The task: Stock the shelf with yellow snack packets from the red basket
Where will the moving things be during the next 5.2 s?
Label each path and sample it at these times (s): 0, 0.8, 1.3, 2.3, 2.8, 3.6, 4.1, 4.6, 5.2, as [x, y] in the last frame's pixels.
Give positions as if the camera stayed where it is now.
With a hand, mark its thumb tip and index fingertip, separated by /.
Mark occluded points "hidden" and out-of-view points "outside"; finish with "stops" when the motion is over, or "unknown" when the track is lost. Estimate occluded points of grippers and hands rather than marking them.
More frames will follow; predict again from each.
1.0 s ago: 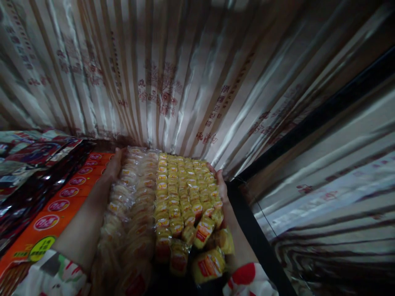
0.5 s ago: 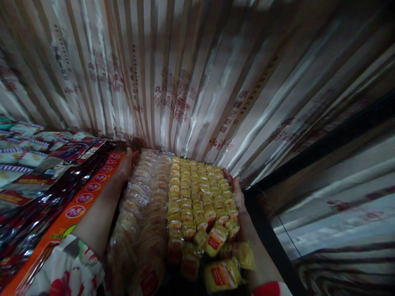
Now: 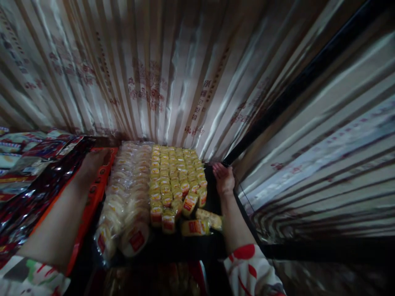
yellow snack packet with red label: [210, 219] [210, 219] hidden hidden hidden [213, 228] [209, 221] [210, 223] [213, 221]
left hand: [107, 147]/[111, 146] [210, 274]/[218, 262] [203, 236]/[209, 225] [196, 237]/[202, 227] [199, 230]/[195, 214] [198, 233]/[197, 217] [200, 242]/[204, 223] [208, 228]/[193, 205] [207, 236]/[200, 231]
right hand: [231, 166]/[218, 165] [200, 208]/[199, 205] [202, 203]/[206, 198] [198, 205]/[194, 207] [196, 205]/[191, 199] [211, 214]/[210, 213] [215, 227]/[210, 215] [218, 220]/[207, 221] [223, 217]/[219, 209]

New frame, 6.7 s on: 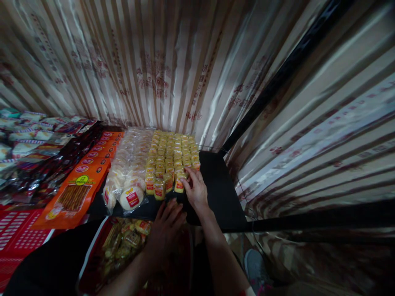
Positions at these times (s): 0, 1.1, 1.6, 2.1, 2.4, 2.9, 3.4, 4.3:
yellow snack packet with red label: hidden [182, 193] [194, 183] [193, 183] [193, 183] [192, 184] stops
left hand: [179, 226]/[187, 215] [176, 193]/[182, 187] [162, 207]/[167, 195] [169, 191]/[164, 179] [168, 178]/[165, 171] [169, 180]/[168, 174] [170, 177]/[168, 170] [164, 193]/[153, 182]
right hand: [183, 179]/[183, 169] [181, 204]/[180, 186] [191, 185]/[189, 179] [191, 184]/[188, 179] [190, 184]/[188, 179] stops

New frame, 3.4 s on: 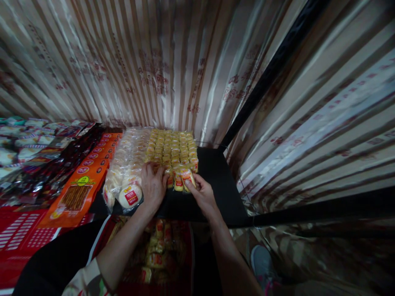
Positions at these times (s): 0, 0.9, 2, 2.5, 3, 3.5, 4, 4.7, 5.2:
yellow snack packet with red label: [188, 179] [186, 179] [184, 178] [188, 178] [201, 177] [197, 183] [189, 182] [197, 181] [192, 183]
left hand: [167, 174]/[165, 168] [162, 190]/[151, 180] [160, 185]/[157, 181] [160, 185]/[158, 181] [160, 188]/[160, 186] [173, 195]/[176, 191] [181, 197]/[186, 192] [178, 195]/[184, 189] [158, 197]/[161, 191]
right hand: [186, 181]/[184, 175] [184, 181]/[183, 173] [183, 180]/[182, 174] [187, 179]/[184, 173] [201, 179]/[199, 174] [196, 187]/[197, 180] [190, 188]/[190, 181] [196, 184]/[197, 181] [192, 186]/[193, 183]

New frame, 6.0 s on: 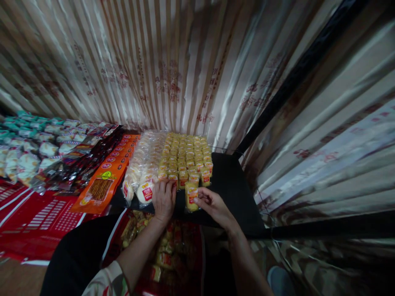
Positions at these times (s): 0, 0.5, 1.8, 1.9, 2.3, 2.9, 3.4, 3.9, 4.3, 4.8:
yellow snack packet with red label: [192, 197] [192, 194] [182, 202] [182, 202] [189, 201] [195, 197] [204, 194] [224, 179] [216, 176] [212, 176]
left hand: [175, 187]/[175, 181] [174, 187]/[174, 182] [177, 190]/[179, 181] [178, 190]/[181, 180] stops
right hand: [194, 199]/[192, 195] [193, 196]/[192, 193] [183, 203]/[183, 201] [184, 203]/[184, 201] [190, 201]/[189, 199] [196, 198]/[195, 196] [207, 195]/[207, 193] [224, 182]/[225, 179] [218, 178]/[217, 174] [214, 178]/[214, 173]

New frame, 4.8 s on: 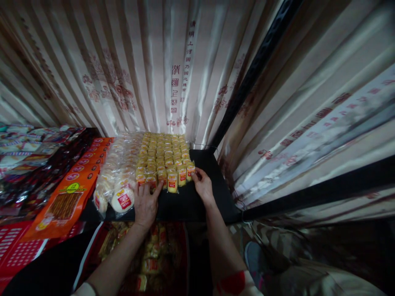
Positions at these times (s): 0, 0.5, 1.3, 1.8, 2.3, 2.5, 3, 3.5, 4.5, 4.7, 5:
right hand: [193, 174]/[193, 169] [194, 173]/[196, 173] [189, 176]/[190, 175] [184, 179]/[185, 178] [168, 187]/[179, 184] [168, 186]/[180, 183] [176, 184]/[185, 186] [170, 188]/[177, 183] [176, 183]/[178, 180] [177, 181]/[184, 174] [177, 182]/[179, 180]

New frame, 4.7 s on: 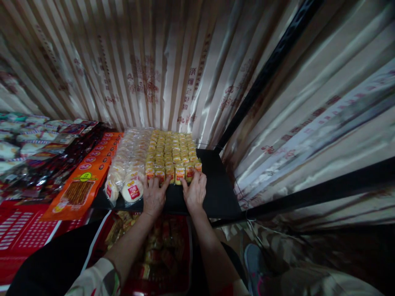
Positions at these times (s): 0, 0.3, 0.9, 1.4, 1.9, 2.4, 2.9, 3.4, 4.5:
left hand: [163, 188]/[170, 176] [163, 188]/[169, 176] [161, 185]/[163, 175] stops
right hand: [184, 177]/[190, 171] [184, 178]/[186, 176] [183, 178]/[184, 178] [183, 178]/[183, 178] [183, 178]/[183, 179] [177, 182]/[174, 176] [176, 184]/[171, 177] [182, 182]/[177, 175] [198, 177]/[194, 174]

